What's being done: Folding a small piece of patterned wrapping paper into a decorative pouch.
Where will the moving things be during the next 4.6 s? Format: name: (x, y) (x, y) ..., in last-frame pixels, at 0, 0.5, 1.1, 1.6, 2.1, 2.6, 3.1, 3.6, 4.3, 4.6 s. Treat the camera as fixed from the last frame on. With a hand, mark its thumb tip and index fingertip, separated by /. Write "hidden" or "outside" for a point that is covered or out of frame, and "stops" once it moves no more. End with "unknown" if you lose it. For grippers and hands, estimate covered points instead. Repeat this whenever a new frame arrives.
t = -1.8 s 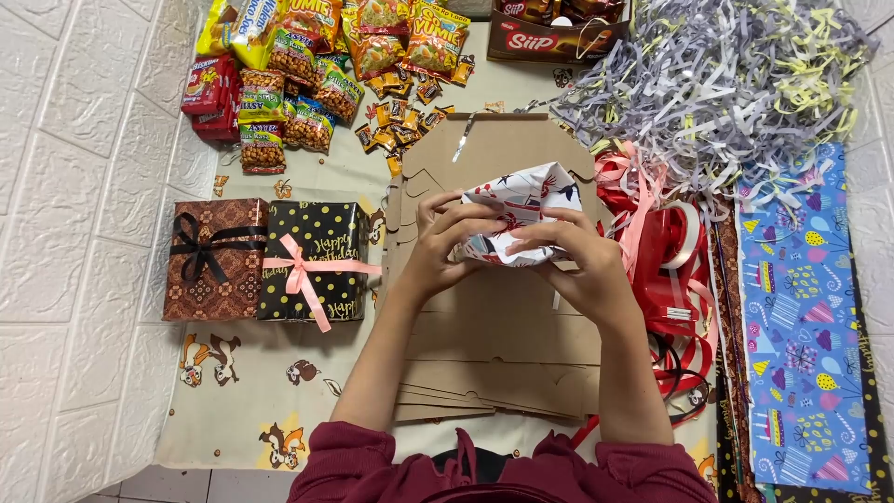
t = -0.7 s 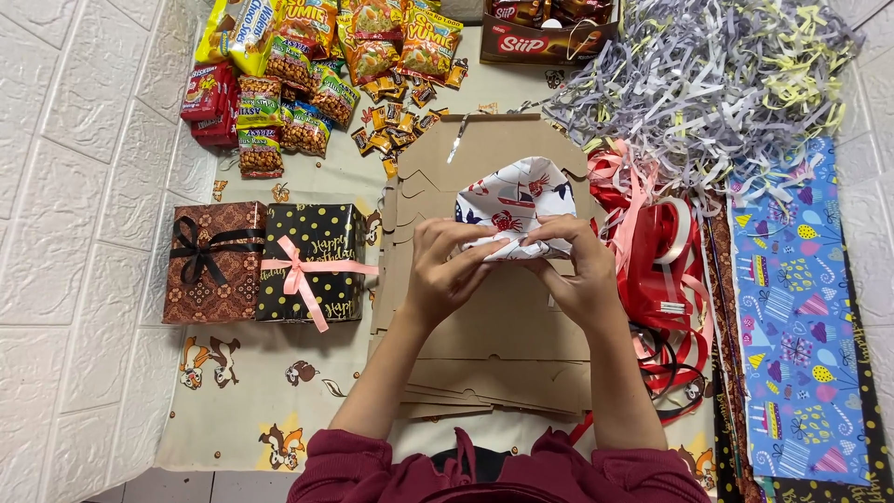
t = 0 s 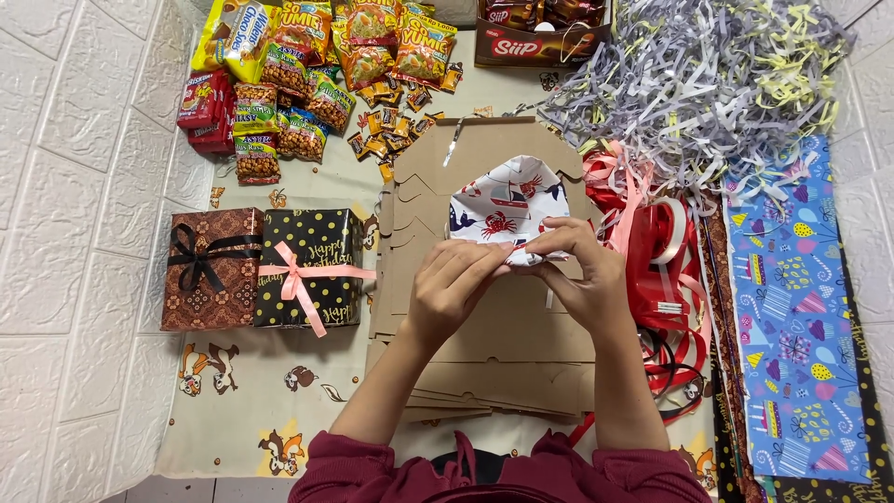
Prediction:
small box in white nautical-print wrapping paper: (508, 217) (509, 219) (508, 219) (508, 217) (504, 216) (512, 216) (507, 216) (541, 219) (529, 223) (531, 225)
left hand: (508, 263)/(510, 253) (509, 264)/(513, 258) (509, 262)/(515, 261) (510, 261)/(513, 263) (499, 251)/(503, 251) (483, 261)/(479, 234) (489, 267)/(445, 207) (540, 274)/(478, 225) (571, 329)/(517, 273) (465, 277)/(450, 274)
right hand: (521, 263)/(534, 253) (527, 264)/(539, 264) (525, 262)/(535, 263) (514, 268)/(514, 261) (537, 264)/(547, 224) (554, 244)/(560, 244) (554, 250)/(556, 247) (586, 256)/(603, 247) (582, 240)/(587, 234) (588, 218)/(593, 211)

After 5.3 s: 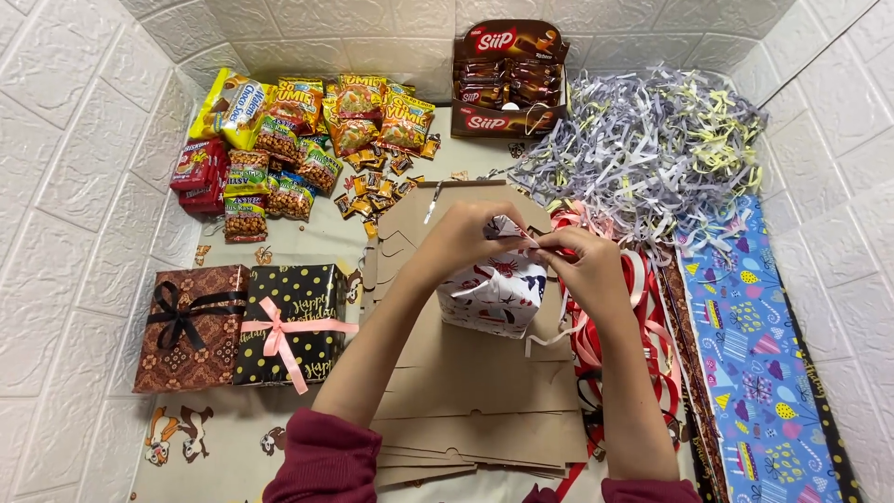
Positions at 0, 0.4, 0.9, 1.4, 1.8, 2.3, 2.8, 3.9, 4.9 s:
small box in white nautical-print wrapping paper: (493, 279) (497, 279) (496, 277) (492, 284) (494, 291) (496, 293) (497, 295) (499, 312) (515, 294)
left hand: (524, 249)/(523, 233) (525, 241)/(528, 228) (497, 254)/(504, 234) (478, 264)/(483, 249) (479, 271)/(482, 260) (462, 266)/(471, 250) (457, 272)/(466, 272) (462, 298)/(495, 299) (483, 319)/(496, 290)
right hand: (535, 251)/(532, 244) (537, 255)/(537, 239) (537, 251)/(532, 240) (541, 256)/(523, 258) (540, 260)/(522, 260) (553, 264)/(542, 263) (548, 264)/(538, 267) (520, 333)/(518, 333) (500, 343)/(550, 289)

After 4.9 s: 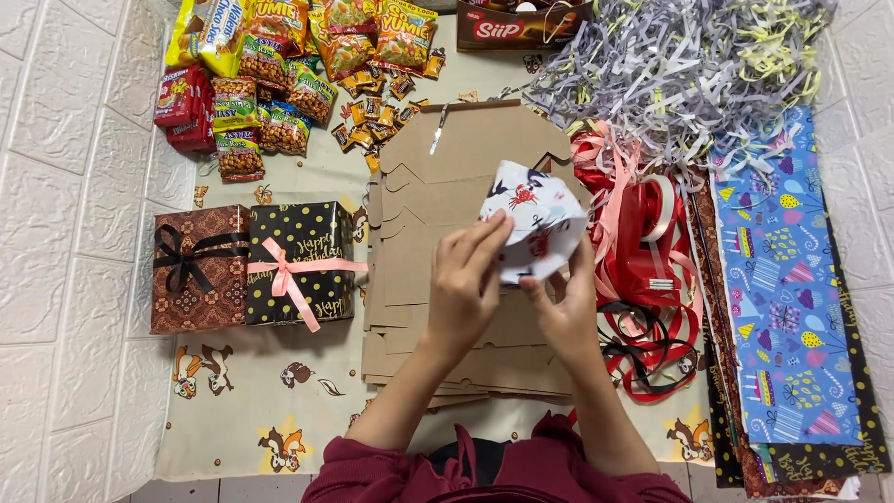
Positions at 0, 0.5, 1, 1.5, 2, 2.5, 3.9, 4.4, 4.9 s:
small box in white nautical-print wrapping paper: (531, 226) (526, 230) (524, 228) (517, 233) (513, 235) (508, 237) (528, 222) stops
left hand: (495, 255)/(510, 223) (515, 253)/(473, 183) (513, 255)/(502, 239) (504, 258)/(495, 243) (497, 256)/(488, 249) (509, 210)/(525, 167) (527, 175)/(529, 161) (531, 176)/(537, 154) (532, 176)/(545, 156)
right hand: (514, 280)/(570, 221) (555, 226)/(573, 187) (534, 221)/(547, 193) (543, 234)/(522, 206) (509, 233)/(503, 213) (534, 215)/(530, 203) (542, 164)/(549, 143) (547, 171)/(548, 156) (556, 169)/(545, 179)

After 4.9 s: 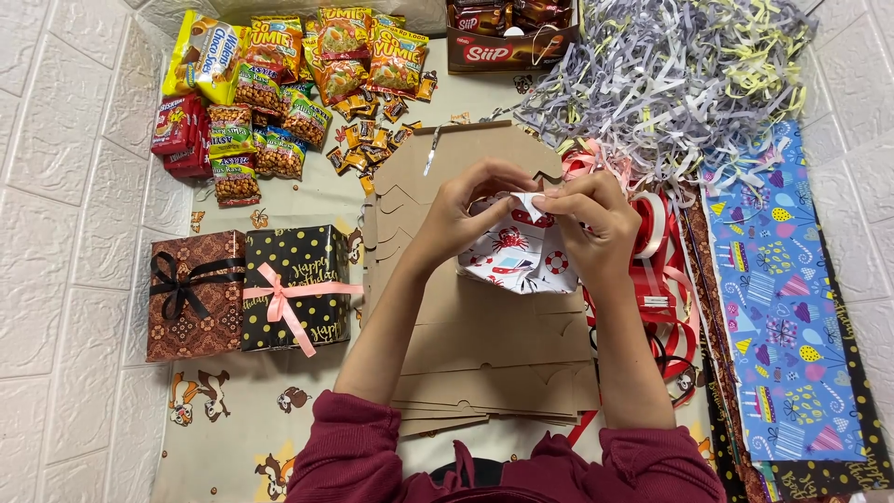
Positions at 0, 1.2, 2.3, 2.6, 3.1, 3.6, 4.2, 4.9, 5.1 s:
small box in white nautical-print wrapping paper: (518, 246) (522, 252) (512, 270) (511, 283) (510, 287) (514, 281) (515, 277) stops
left hand: (522, 201)/(534, 182) (526, 212)/(529, 194) (489, 240)/(496, 238) (476, 252)/(490, 233) (476, 251)/(481, 254) (476, 245)/(478, 251) (477, 249)/(485, 257) (517, 311)/(507, 294) (518, 303)/(511, 293)
right hand: (545, 193)/(534, 204) (552, 199)/(553, 194) (529, 254)/(520, 259) (526, 268)/(519, 271) (534, 269)/(518, 260) (569, 256)/(546, 258) (560, 277)/(529, 274) stops

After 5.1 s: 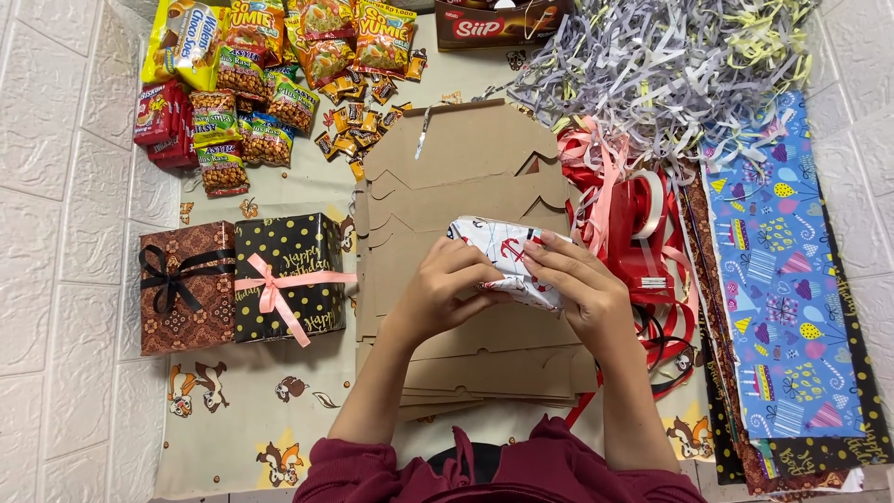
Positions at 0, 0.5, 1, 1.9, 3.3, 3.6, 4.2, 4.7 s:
small box in white nautical-print wrapping paper: (507, 263) (504, 260) (479, 238) (491, 225) (493, 253) (493, 261) (492, 266) (497, 271)
left hand: (508, 291)/(501, 282) (489, 303)/(444, 213) (414, 223)/(406, 205) (481, 285)/(447, 251) (489, 259)/(469, 221) (490, 259)/(475, 226) (477, 257)/(474, 232) (472, 272)/(479, 263)
right hand: (548, 266)/(519, 264) (560, 321)/(539, 241) (507, 292)/(510, 255) (497, 281)/(479, 266) (541, 238)/(534, 196) (540, 239)/(531, 197) (516, 230)/(504, 229) (530, 236)/(523, 253)

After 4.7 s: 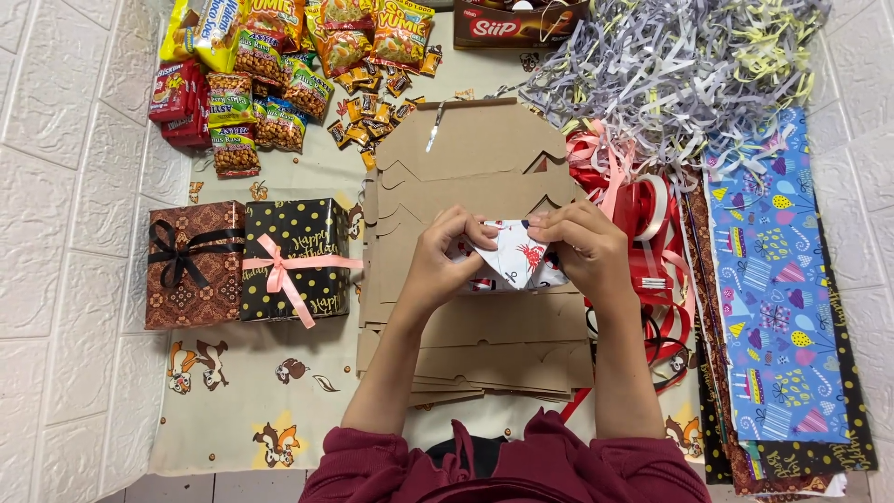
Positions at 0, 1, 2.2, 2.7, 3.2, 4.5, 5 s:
small box in white nautical-print wrapping paper: (508, 257) (508, 260) (501, 258) (500, 257) (506, 254) (497, 220) (492, 216)
left hand: (483, 257)/(491, 249) (477, 267)/(486, 224) (469, 260)/(466, 246) (470, 259)/(467, 246) (476, 270)/(485, 246) (496, 252)/(505, 230) (488, 238)/(492, 228)
right hand: (542, 224)/(535, 240) (559, 236)/(550, 241) (512, 278)/(499, 272) (507, 292)/(496, 274) (507, 285)/(498, 278) (508, 246)/(510, 245) (511, 236)/(502, 228)

